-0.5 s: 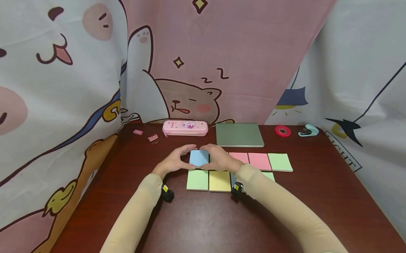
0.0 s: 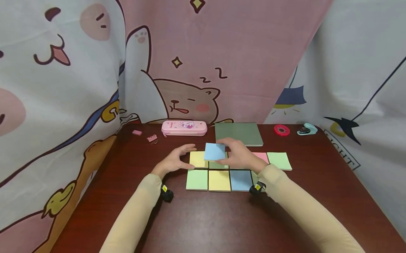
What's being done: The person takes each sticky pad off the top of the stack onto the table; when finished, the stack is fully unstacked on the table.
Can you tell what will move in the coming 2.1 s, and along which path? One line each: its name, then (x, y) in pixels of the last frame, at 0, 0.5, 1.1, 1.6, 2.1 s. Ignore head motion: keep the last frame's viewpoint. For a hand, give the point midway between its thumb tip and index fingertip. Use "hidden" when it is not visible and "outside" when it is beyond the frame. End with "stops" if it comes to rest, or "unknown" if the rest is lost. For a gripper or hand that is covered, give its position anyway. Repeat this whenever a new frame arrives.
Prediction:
blue sticky note pad: (215, 152) (261, 156) (289, 175) (289, 182) (288, 182)
right hand: (221, 153) (268, 157) (295, 177) (296, 184) (295, 184)

